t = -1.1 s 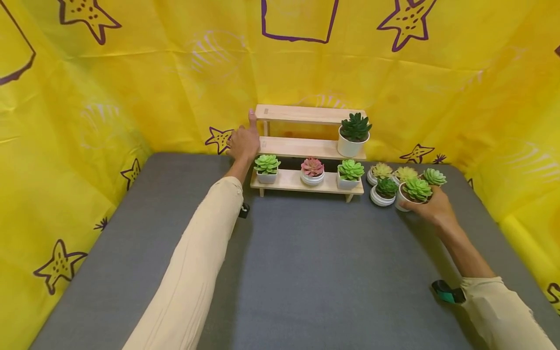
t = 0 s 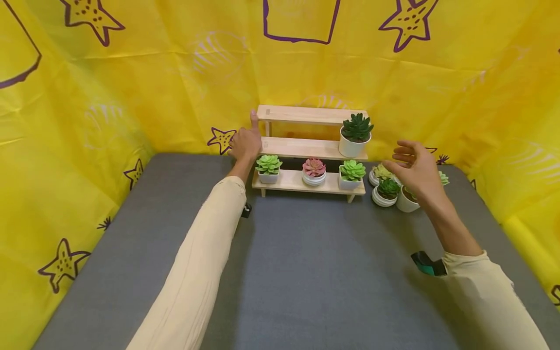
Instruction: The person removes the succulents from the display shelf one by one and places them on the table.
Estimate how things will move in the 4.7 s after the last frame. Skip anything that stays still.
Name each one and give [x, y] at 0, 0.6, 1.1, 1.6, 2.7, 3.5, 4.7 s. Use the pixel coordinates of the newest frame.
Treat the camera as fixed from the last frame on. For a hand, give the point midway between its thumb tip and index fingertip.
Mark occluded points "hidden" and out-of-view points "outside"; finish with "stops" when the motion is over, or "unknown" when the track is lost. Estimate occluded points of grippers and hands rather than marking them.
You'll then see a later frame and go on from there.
large dark green succulent in white pot: [355, 136] [355, 136] [354, 134] [355, 134] [390, 138] [453, 160] [446, 199]
right hand: [390, 150] [358, 138] [351, 136] [351, 136] [383, 139] [444, 162] [448, 203]

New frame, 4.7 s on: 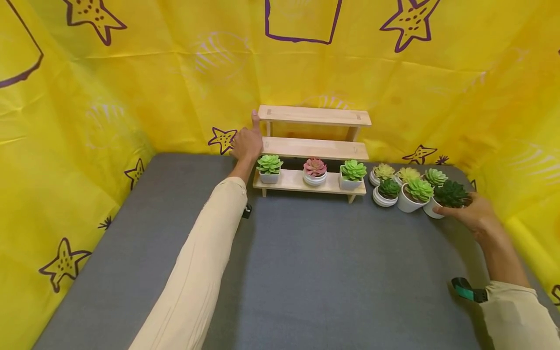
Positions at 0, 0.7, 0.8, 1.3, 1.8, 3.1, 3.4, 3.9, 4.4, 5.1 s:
green succulent in square white pot: [270, 168] [270, 168] [270, 168] [270, 168] [270, 168] [269, 168] [269, 169] [270, 171] [282, 177] [332, 199]
right hand: [449, 203] [460, 193] [463, 192] [429, 162] [316, 182] [269, 170] [270, 171] [271, 172] [285, 178] [335, 202]

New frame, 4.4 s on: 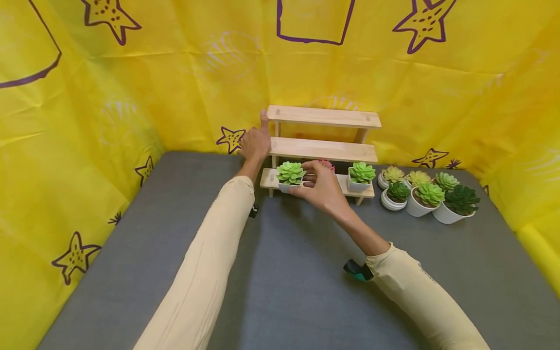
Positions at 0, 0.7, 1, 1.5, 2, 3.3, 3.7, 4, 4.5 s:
green succulent in square white pot: [290, 177] [340, 201] [369, 210] [402, 215] [401, 214] hidden [404, 214] stops
right hand: [293, 178] [343, 204] [372, 212] [404, 217] [406, 216] [359, 190] [330, 183] [327, 173] [323, 171]

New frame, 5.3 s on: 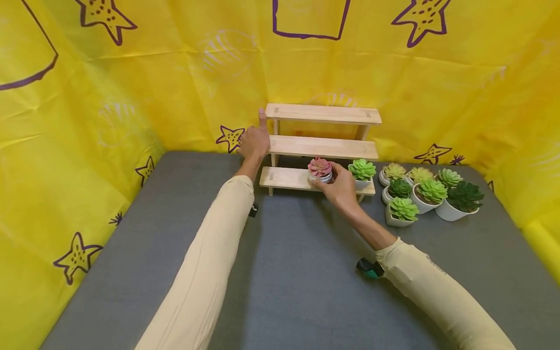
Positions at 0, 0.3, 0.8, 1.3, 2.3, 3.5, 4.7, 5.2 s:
pink succulent in round white pot: [320, 171] [318, 171] [330, 181] [355, 188] [449, 203] [429, 219] [421, 222] [421, 222]
right hand: [317, 172] [317, 172] [327, 182] [353, 187] [449, 204] [432, 222] [375, 183] [360, 172]

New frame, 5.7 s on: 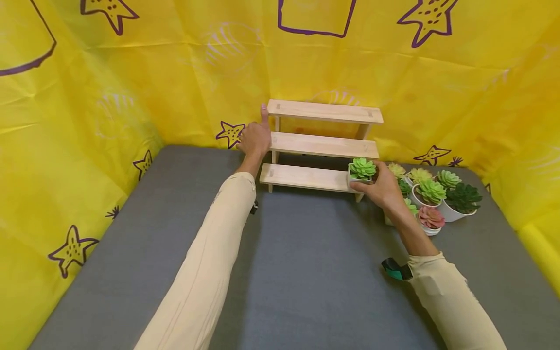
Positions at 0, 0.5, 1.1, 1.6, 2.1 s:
green succulent in square white pot: [361, 172] [363, 173] [418, 180] [480, 214] [470, 232]
right hand: [359, 173] [359, 174] [410, 183] [482, 216] [475, 235]

